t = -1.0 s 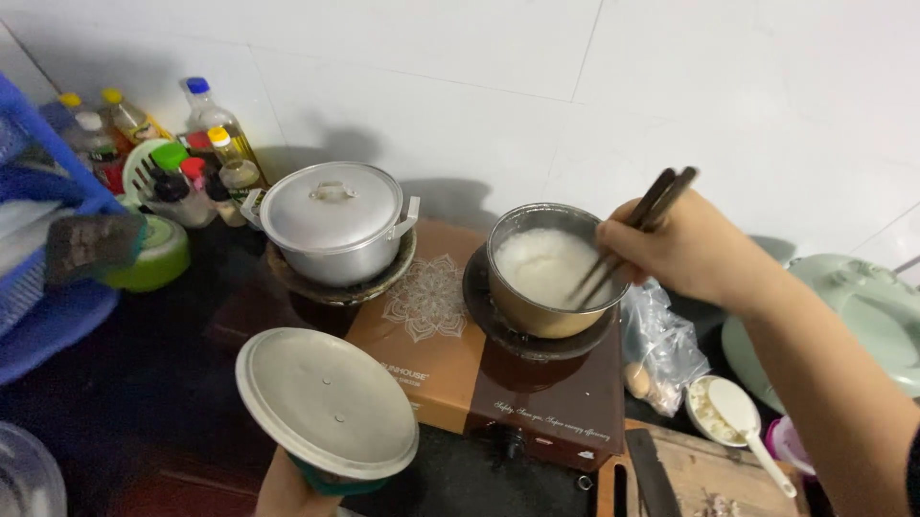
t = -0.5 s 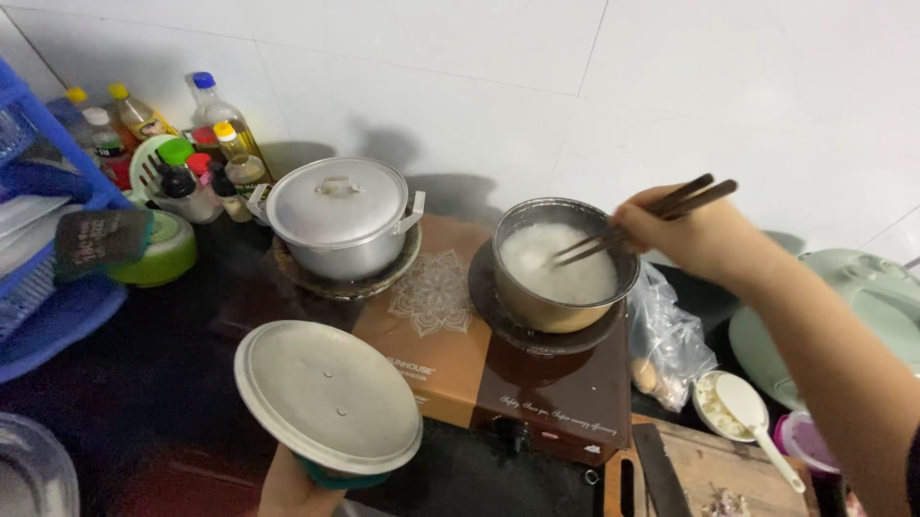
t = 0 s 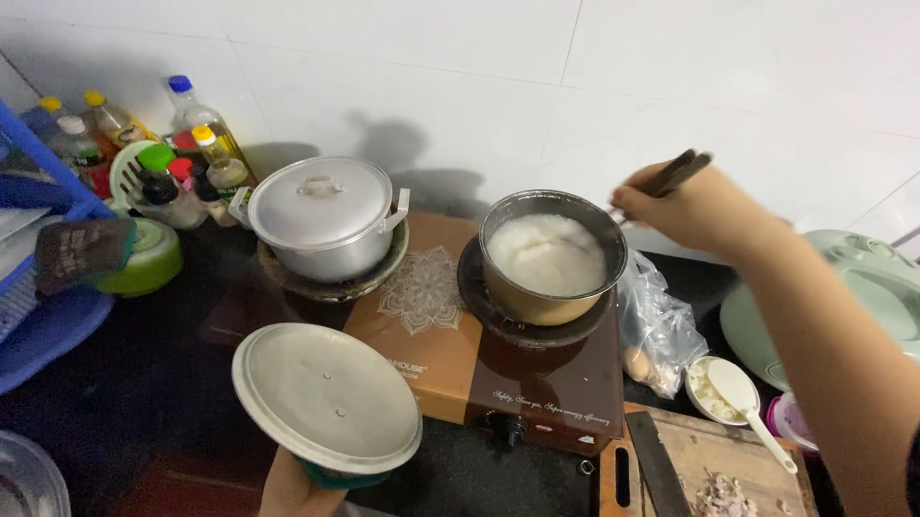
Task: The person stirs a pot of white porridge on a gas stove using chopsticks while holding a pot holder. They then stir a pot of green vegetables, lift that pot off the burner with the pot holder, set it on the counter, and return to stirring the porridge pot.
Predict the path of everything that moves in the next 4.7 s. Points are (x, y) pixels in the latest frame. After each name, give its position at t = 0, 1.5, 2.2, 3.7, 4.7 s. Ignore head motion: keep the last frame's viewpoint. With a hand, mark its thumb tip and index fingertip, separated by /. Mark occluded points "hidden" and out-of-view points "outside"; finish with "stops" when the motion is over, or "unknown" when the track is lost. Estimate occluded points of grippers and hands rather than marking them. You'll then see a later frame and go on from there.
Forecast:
dark wooden chopsticks: (657, 187) (667, 204) (643, 246) (649, 223) (635, 235)
round aluminum pot lid: (328, 396) (333, 396) (327, 393) (312, 391) (307, 397)
teal pot holder: (342, 478) (346, 478) (341, 477) (325, 473) (320, 481)
left hand: (305, 420)/(326, 397) (319, 427)/(327, 400) (306, 418)/(320, 402) (285, 418)/(306, 399) (326, 441)/(311, 400)
right hand: (610, 196)/(610, 206) (622, 201)/(623, 224) (599, 226)/(611, 255) (612, 207)/(614, 232) (619, 222)/(613, 235)

